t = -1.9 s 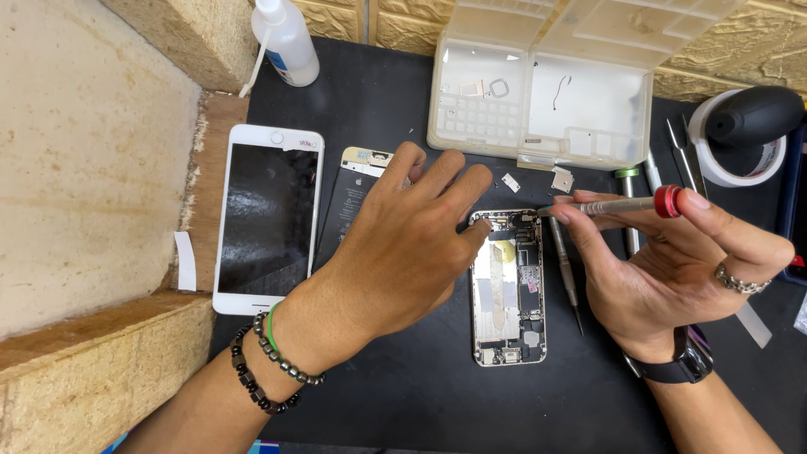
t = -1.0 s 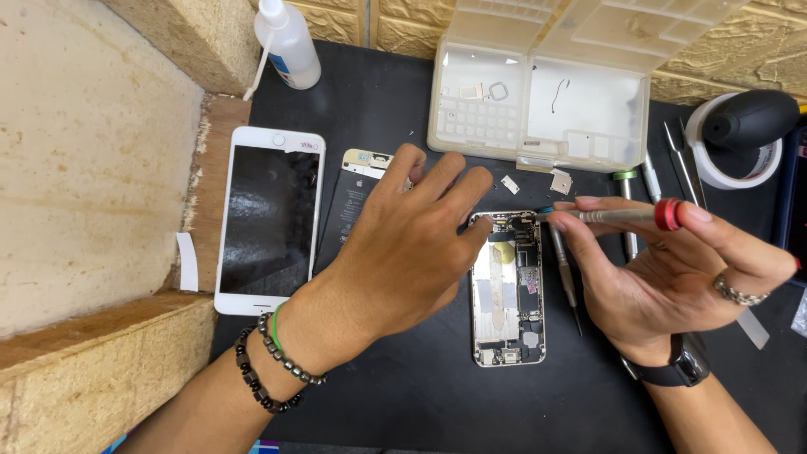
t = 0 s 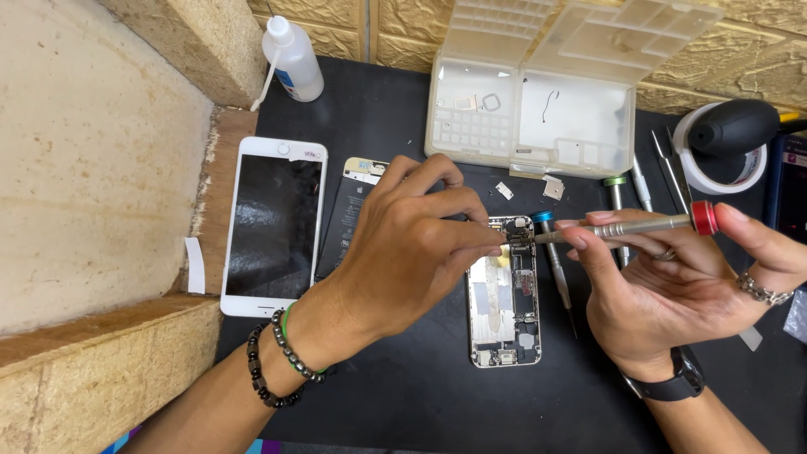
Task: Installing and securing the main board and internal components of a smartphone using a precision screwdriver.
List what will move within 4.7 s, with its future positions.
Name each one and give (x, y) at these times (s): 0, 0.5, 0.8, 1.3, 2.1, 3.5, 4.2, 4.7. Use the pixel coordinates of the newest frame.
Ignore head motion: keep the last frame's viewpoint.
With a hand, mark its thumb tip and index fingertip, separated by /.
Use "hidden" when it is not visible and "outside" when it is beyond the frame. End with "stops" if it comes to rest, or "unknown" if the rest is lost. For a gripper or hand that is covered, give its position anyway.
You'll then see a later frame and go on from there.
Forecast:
right hand: (588, 214)/(721, 200) (574, 202)/(738, 197) (576, 200)/(731, 198) (582, 203)/(742, 197) (598, 207)/(770, 204) (583, 222)/(631, 224) (581, 223)/(703, 216) (580, 223)/(700, 211)

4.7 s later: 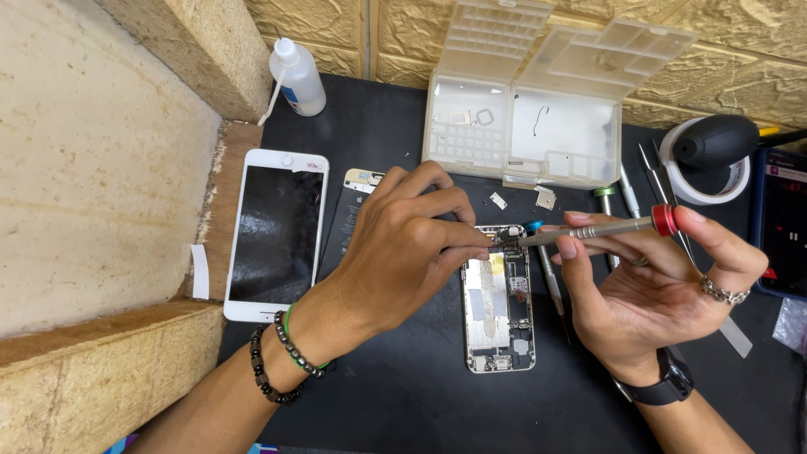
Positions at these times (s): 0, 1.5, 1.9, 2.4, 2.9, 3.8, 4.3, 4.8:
red-capped silver precision screwdriver: (589, 232) (550, 223) (548, 223) (546, 222) stops
left hand: (491, 249)/(490, 250) (412, 238)/(420, 257) stops
right hand: (568, 230)/(676, 218) (533, 221)/(595, 207) (532, 220)/(598, 208) (526, 221)/(604, 210) (522, 222)/(573, 214) (524, 224)/(581, 209) (516, 230)/(596, 215) (519, 229)/(594, 216)

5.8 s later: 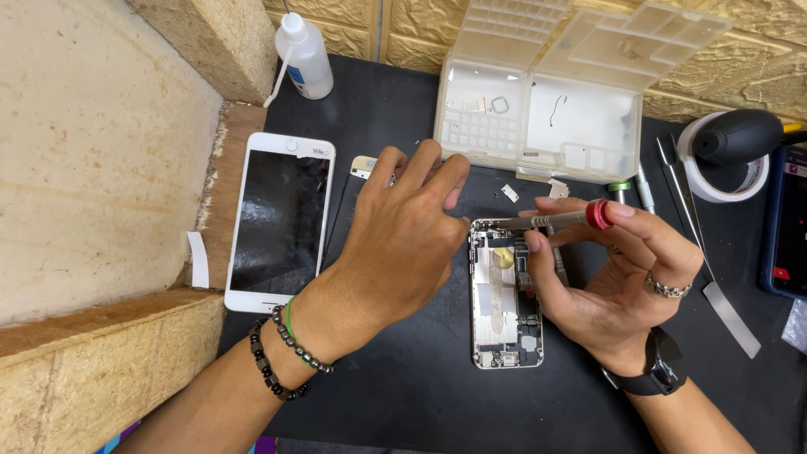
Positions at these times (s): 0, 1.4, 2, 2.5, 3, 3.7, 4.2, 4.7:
right hand: (535, 226)/(614, 216) (514, 235)/(605, 215) (510, 229)/(602, 220) (507, 230)/(595, 220) (513, 228)/(592, 212) (521, 216)/(604, 215) (516, 218)/(592, 211) (512, 220)/(603, 206)

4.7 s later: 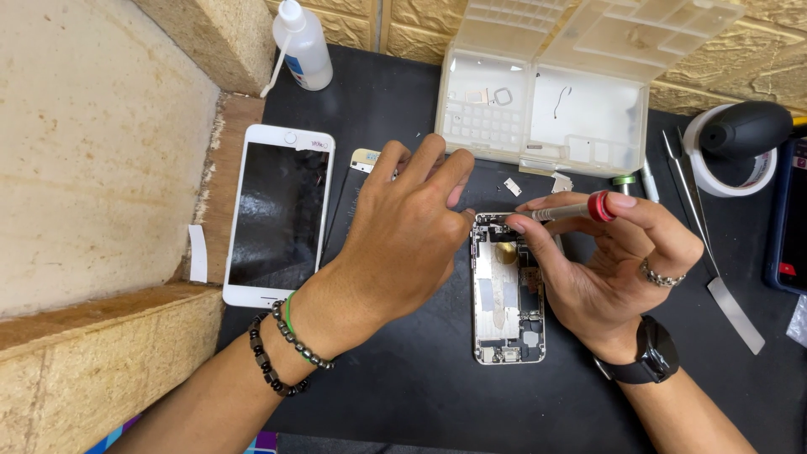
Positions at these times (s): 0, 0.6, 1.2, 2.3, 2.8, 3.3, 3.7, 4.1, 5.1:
red-capped silver precision screwdriver: (551, 213) (548, 216) (550, 220) (608, 187) (609, 188) (611, 185) (612, 183) (608, 184) (597, 188)
left hand: (431, 217)/(435, 242) (430, 214)/(437, 242) (428, 214)/(434, 245) (423, 196)/(448, 206) (411, 196)/(438, 213) (415, 199)/(445, 208) (408, 193)/(430, 222) (404, 195)/(424, 228) (416, 191)/(421, 231)
right hand: (515, 215)/(609, 201) (515, 217)/(607, 207) (522, 223)/(618, 220) (580, 172)/(693, 184) (581, 175)/(698, 178) (584, 170)/(700, 173) (587, 168)/(698, 173) (582, 172)/(691, 169) (573, 178)/(680, 176)

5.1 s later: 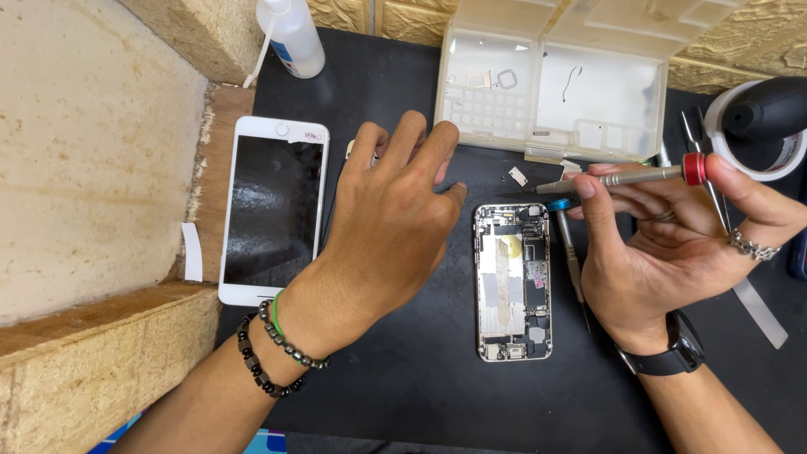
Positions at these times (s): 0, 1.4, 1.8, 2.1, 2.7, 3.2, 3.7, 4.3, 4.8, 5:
red-capped silver precision screwdriver: (610, 180) (633, 193) (577, 162) (567, 166) (543, 167) (543, 166) (645, 219) (619, 235) (616, 246) (599, 244)
left hand: (415, 186)/(420, 228) (409, 184)/(429, 213) (410, 196)/(431, 213) (410, 193)/(428, 211) (412, 203)/(422, 223) (414, 199)/(424, 224) (421, 204)/(432, 227) (443, 220)/(448, 222) (446, 221)/(449, 224) (450, 219)/(447, 223)
right hand: (584, 169)/(705, 167) (591, 182)/(619, 205) (550, 160)/(673, 136) (539, 160)/(659, 147) (519, 167)/(626, 151) (517, 166)/(625, 149) (615, 206)/(752, 210) (691, 246)/(597, 226) (686, 259)/(593, 232) (671, 266)/(590, 232)

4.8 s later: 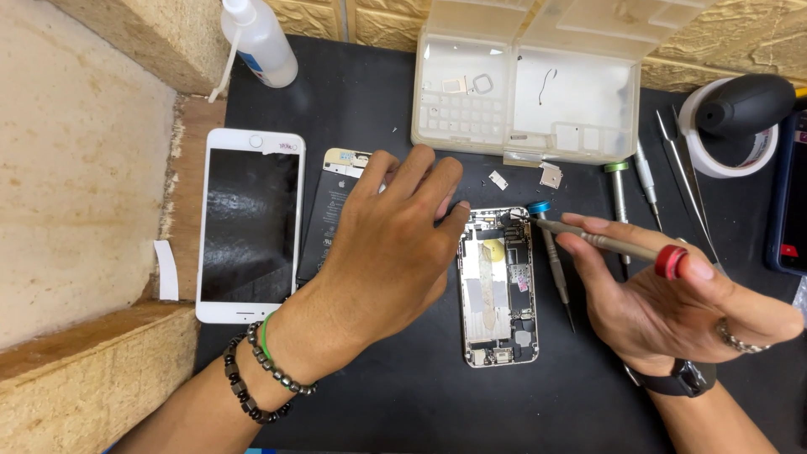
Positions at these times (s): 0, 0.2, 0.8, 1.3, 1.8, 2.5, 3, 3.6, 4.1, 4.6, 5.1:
red-capped silver precision screwdriver: (603, 242) (586, 242) (582, 242) (608, 187) (604, 186) (603, 191) (589, 215) (568, 217) (563, 210) stops
right hand: (671, 253)/(580, 228) (657, 261)/(577, 230) (655, 257)/(572, 229) (586, 175)/(716, 159) (588, 173)/(714, 158) (571, 181)/(660, 173) (555, 203)/(696, 215) (557, 218)/(646, 211) (538, 208)/(634, 193) (543, 215)/(630, 193) (533, 215)/(628, 201)

